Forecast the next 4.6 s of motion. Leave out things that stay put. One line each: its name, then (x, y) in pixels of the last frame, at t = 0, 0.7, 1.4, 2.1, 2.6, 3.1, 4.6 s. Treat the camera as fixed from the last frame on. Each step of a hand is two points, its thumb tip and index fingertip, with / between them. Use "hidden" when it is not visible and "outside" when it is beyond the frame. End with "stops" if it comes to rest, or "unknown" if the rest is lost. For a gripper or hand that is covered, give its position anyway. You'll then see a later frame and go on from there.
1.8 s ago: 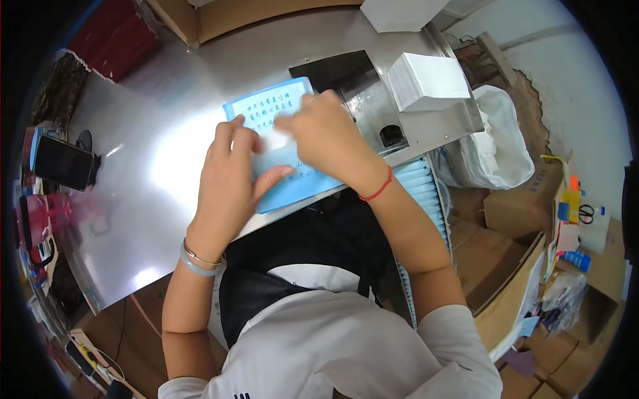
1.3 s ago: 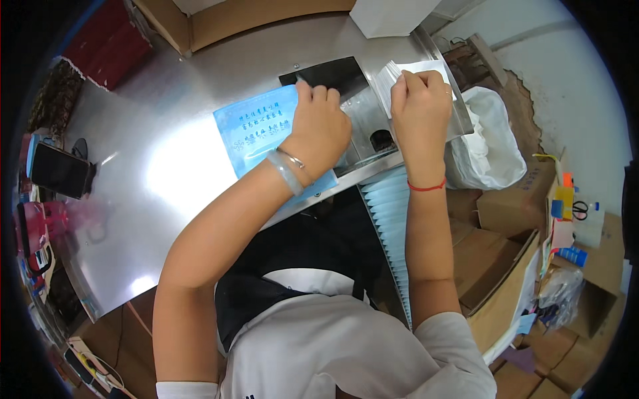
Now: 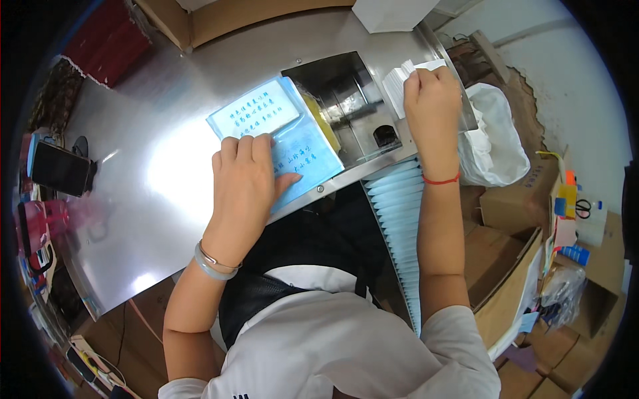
blue printed plastic pouch: (265, 132) (271, 144) hidden hidden hidden hidden hidden
blue printed plastic pouch: hidden hidden (271, 141) (259, 125) (277, 143) (323, 105) hidden
folded white tissues: hidden hidden (335, 120) (251, 103) hidden hidden hidden
left hand: (283, 176)/(268, 146) (275, 162)/(257, 152) (244, 182)/(247, 142) (269, 163)/(256, 132) (277, 161)/(253, 145) (345, 120)/(334, 107) (272, 165)/(252, 149)
right hand: (409, 76)/(413, 77) (298, 137)/(287, 135) (356, 137)/(341, 114) (403, 79)/(408, 76) (283, 101)/(283, 82) (395, 80)/(400, 73) (407, 68)/(414, 63)

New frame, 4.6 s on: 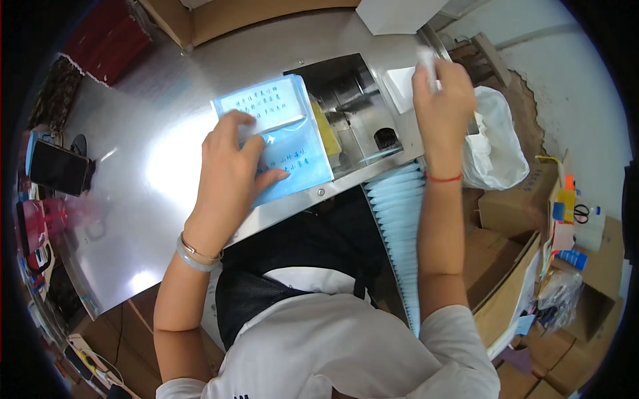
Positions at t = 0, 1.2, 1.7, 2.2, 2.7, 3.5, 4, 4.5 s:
tall white tissue stack: (396, 14) (396, 14) (396, 14) (396, 14) (396, 14) (396, 14) outside (445, 49)
short white tissue stack: (404, 88) (404, 88) (404, 88) (404, 88) (404, 88) (394, 78) hidden hidden
blue printed plastic pouch: hidden (275, 141) (257, 128) (258, 129) (265, 131) (331, 95) hidden hidden
folded white tissues: hidden (386, 89) (250, 113) (249, 107) (258, 106) hidden hidden hidden
left hand: (274, 166)/(254, 149) (245, 172)/(253, 142) (257, 181)/(262, 144) (275, 169)/(252, 146) (275, 159)/(262, 145) (351, 119)/(333, 119) (403, 34)/outside (369, 129)/(360, 67)
right hand: (412, 73)/(419, 67) (382, 117)/(374, 92) (355, 97)/(357, 83) (398, 97)/(403, 93) (419, 73)/(425, 61) (400, 69)/(421, 70) outside (414, 58)/(424, 51)

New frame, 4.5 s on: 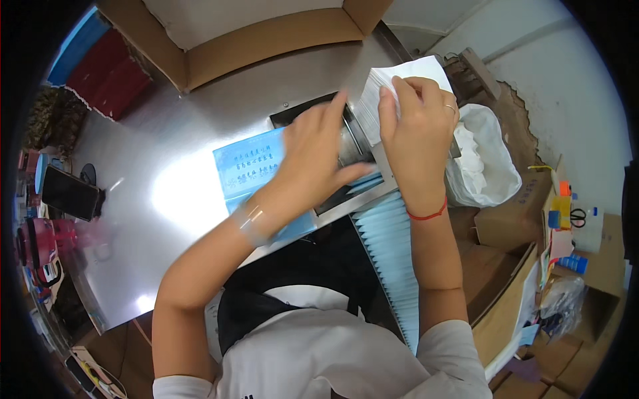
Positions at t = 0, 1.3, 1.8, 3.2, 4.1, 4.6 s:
tall white tissue stack: (401, 92) (384, 116) stops
blue printed plastic pouch: hidden hidden hidden (259, 186) (252, 169) (264, 182)
folded white tissues: hidden (397, 81) (257, 149) hidden hidden hidden
folded white tissues: hidden hidden hidden (264, 158) (244, 148) hidden
folded white tissues: hidden hidden hidden hidden (398, 91) (261, 161)
left hand: (349, 165)/(336, 107) (269, 209)/(261, 178) (277, 210)/(257, 192) (246, 222)/(241, 188) (264, 205)/(244, 189) (271, 197)/(251, 186)
right hand: (384, 94)/(394, 86) (402, 90)/(407, 85) (282, 146)/(278, 131) (280, 171)/(251, 158) (403, 95)/(407, 93) (279, 166)/(272, 160)

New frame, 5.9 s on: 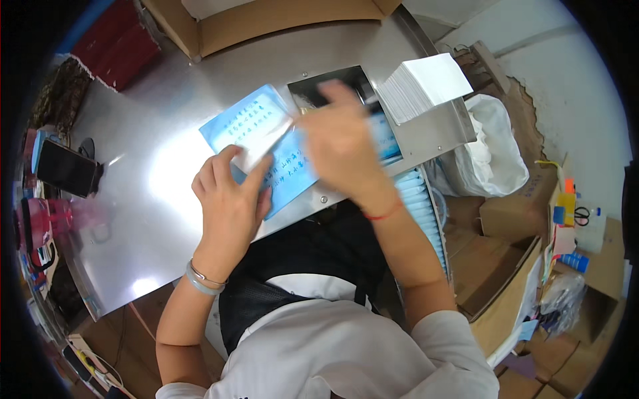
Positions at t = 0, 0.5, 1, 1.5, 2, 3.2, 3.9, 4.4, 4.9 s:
blue printed plastic pouch: (262, 148) (263, 140) (269, 149) (330, 126) hidden hidden hidden hidden hidden
blue printed plastic pouch: hidden hidden hidden (263, 148) (261, 145) (283, 153) (321, 116) hidden hidden
folded white tissues: hidden hidden hidden hidden hidden hidden (404, 79) (263, 203) (265, 169)
left hand: (258, 192)/(263, 162) (276, 183)/(257, 154) (275, 167)/(257, 154) (339, 148)/(333, 131) (248, 184)/(242, 152) (281, 169)/(267, 161) (352, 137)/(346, 131) (249, 192)/(251, 148) (243, 192)/(247, 143)
right hand: (316, 128)/(303, 113) (415, 70)/(421, 66) (297, 141)/(283, 133) (419, 90)/(419, 77) (265, 166)/(253, 154) (302, 102)/(307, 77) (408, 90)/(409, 79) (273, 207)/(255, 194) (268, 184)/(249, 170)

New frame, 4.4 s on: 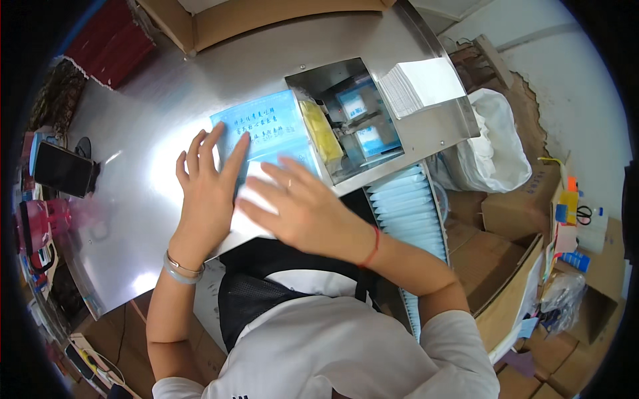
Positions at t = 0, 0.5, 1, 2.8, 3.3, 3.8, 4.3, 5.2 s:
blue printed plastic pouch: (268, 150) (263, 141) (256, 134) hidden hidden hidden hidden hidden
blue printed plastic pouch: hidden hidden hidden (255, 138) (257, 128) (261, 138) (274, 145) hidden
folded white tissues: (260, 199) (260, 164) (244, 114) hidden hidden hidden hidden hidden
folded white tissues: hidden hidden hidden hidden hidden (407, 84) (269, 128) hidden
left hand: (246, 188)/(246, 144) (240, 188)/(243, 138) (265, 176)/(258, 141) (247, 186)/(249, 147) (271, 172)/(252, 142) (277, 180)/(255, 157) (278, 171)/(259, 160) (251, 184)/(249, 149)
right hand: (269, 203)/(251, 190) (264, 180)/(244, 166) (404, 81)/(412, 77) (268, 140)/(262, 126) (409, 86)/(412, 84) (411, 86)/(415, 85) (294, 130)/(284, 123) (347, 137)/(334, 117)

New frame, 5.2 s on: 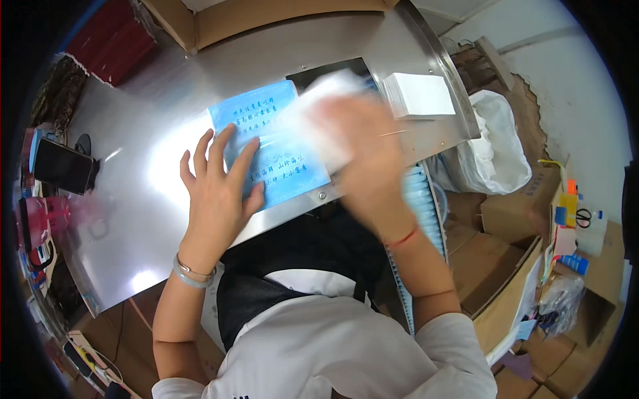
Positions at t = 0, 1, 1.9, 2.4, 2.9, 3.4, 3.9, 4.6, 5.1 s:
blue printed plastic pouch: (268, 146) (262, 136) (329, 116) hidden hidden hidden hidden hidden hidden
blue printed plastic pouch: hidden hidden (252, 145) (255, 141) (256, 130) (272, 159) (272, 154) hidden hidden
folded white tissues: (321, 115) (254, 113) hidden hidden hidden hidden hidden hidden hidden
folded white tissues: hidden hidden hidden hidden hidden hidden hidden (352, 106) (263, 121)
left hand: (251, 183)/(249, 149) (275, 177)/(255, 160) (323, 137)/(332, 114) (239, 180)/(237, 144) (269, 171)/(253, 145) (268, 176)/(245, 167) (268, 177)/(255, 166) (247, 184)/(251, 149) (262, 191)/(269, 157)
right hand: (347, 137)/(334, 117) (383, 63)/(394, 56) (404, 106)/(403, 90) (264, 150)/(251, 139) (400, 100)/(404, 94) (281, 121)/(275, 105) (330, 123)/(321, 117) (365, 134)/(356, 113) (378, 105)/(386, 89)

